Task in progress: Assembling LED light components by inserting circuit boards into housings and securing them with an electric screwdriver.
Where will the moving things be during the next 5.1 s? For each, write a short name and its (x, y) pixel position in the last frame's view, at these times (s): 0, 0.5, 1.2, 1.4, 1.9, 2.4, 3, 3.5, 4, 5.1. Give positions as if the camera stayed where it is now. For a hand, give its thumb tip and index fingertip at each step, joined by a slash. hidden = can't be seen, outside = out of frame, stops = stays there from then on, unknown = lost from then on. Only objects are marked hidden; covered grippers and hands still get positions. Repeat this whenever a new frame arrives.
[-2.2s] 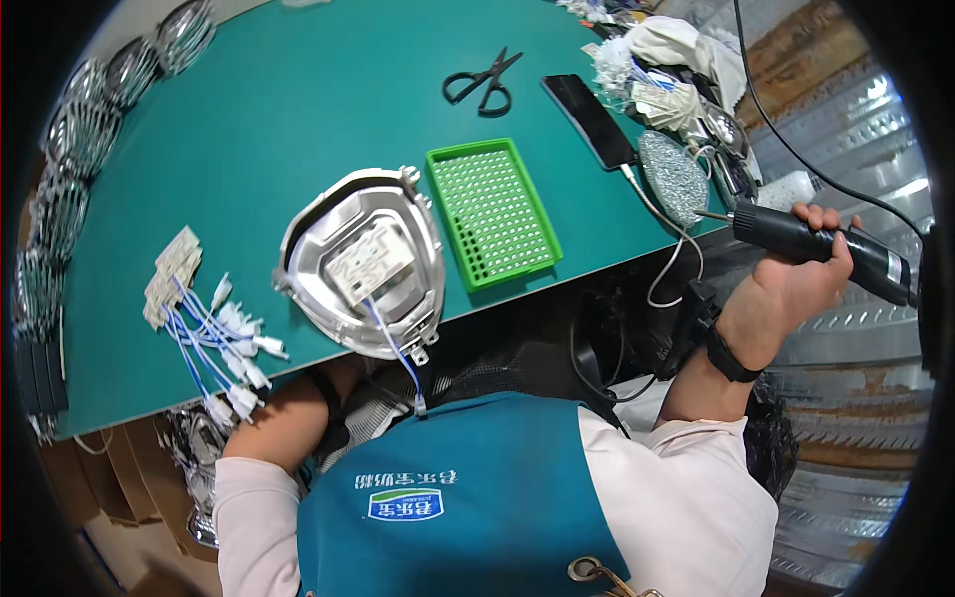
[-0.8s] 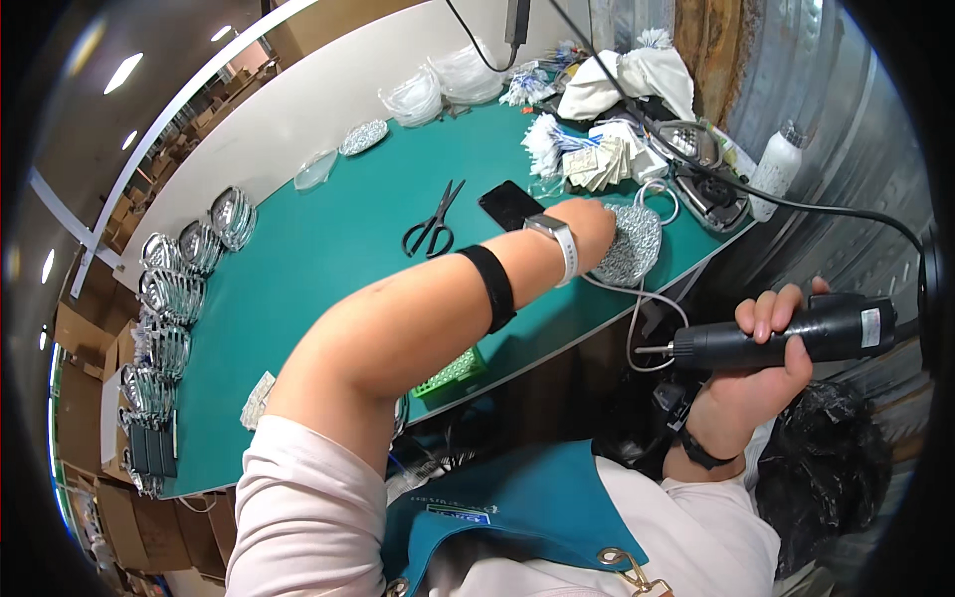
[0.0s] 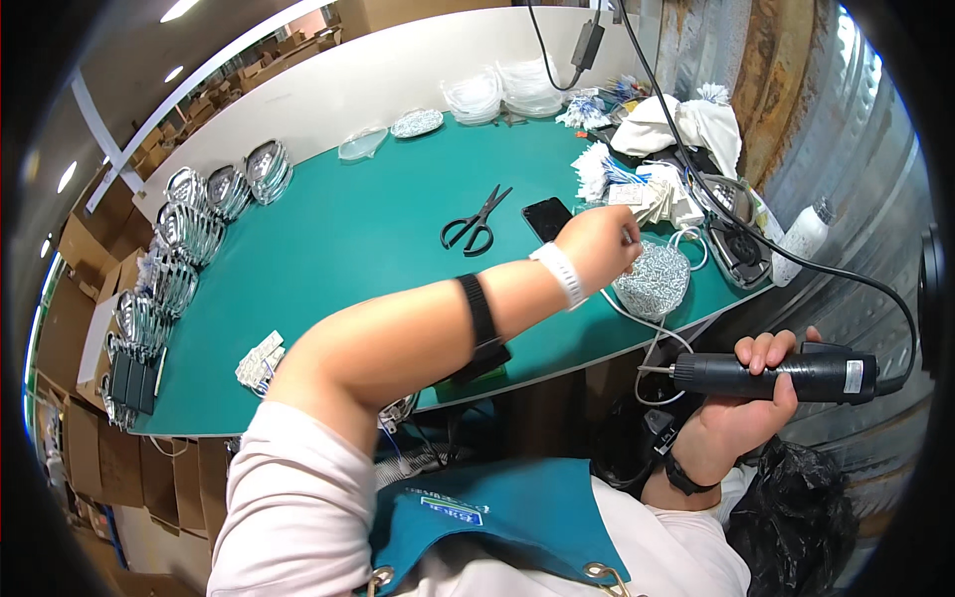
black electric screwdriver: (773, 376) (644, 392) (417, 422) (411, 410) (435, 374) (467, 398) (451, 456) (376, 473) (322, 391) (315, 317)
chrome lamp housing with circuit board: (397, 406) (397, 406) (397, 406) (397, 406) (397, 406) (397, 406) (397, 406) (397, 406) (397, 406) (384, 362)
small screw: hidden (471, 352) (416, 381) (418, 378) hidden hidden hidden hidden (308, 421) hidden
left hand: (636, 254)/(632, 245) (464, 343)/(480, 325) (406, 372)/(422, 354) (409, 367)/(425, 350) (402, 355)/(409, 335) (392, 350)/(406, 324) (364, 347)/(381, 335) (337, 460)/(332, 450) (345, 430)/(336, 417) (377, 387)/(359, 359)
right hand: (786, 375)/(810, 323) (696, 443)/(737, 301) (391, 456)/(469, 306) (389, 446)/(459, 308) (410, 401)/(498, 277) (433, 417)/(506, 285) (449, 476)/(461, 415) (362, 539)/(353, 350) (306, 421)/(292, 298) (297, 321)/(304, 247)

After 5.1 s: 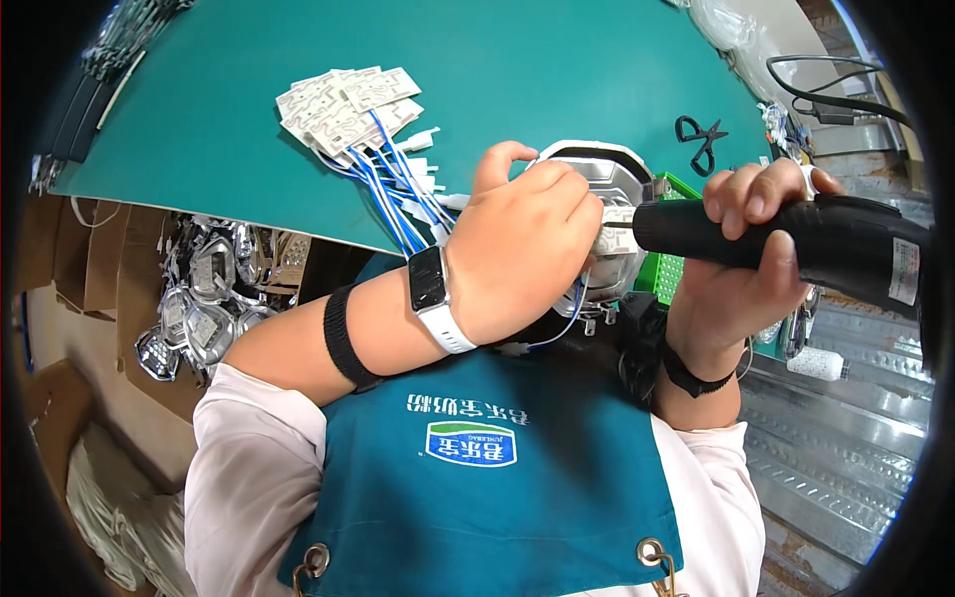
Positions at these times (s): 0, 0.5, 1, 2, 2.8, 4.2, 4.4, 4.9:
black electric screwdriver: (779, 239) (793, 241) (828, 351) (745, 317) (730, 308) (733, 306) (744, 314) (806, 293)
chrome lamp housing with circuit board: (594, 227) (588, 224) (597, 225) (576, 228) (372, 123) (198, 312) (216, 271) hidden
left hand: (570, 254)/(592, 214) (575, 245)/(590, 212) (590, 247)/(604, 206) (574, 255)/(596, 214) (450, 103)/(452, 94) (172, 301)/(190, 297) (134, 271)/(133, 270) (384, 96)/(373, 67)
right hand: (791, 245)/(823, 154) (804, 269)/(793, 142) (873, 457)/(917, 339) (779, 323)/(769, 278) (760, 301)/(750, 263) (767, 299)/(755, 260) (779, 310)/(765, 268) (837, 293)/(843, 248)

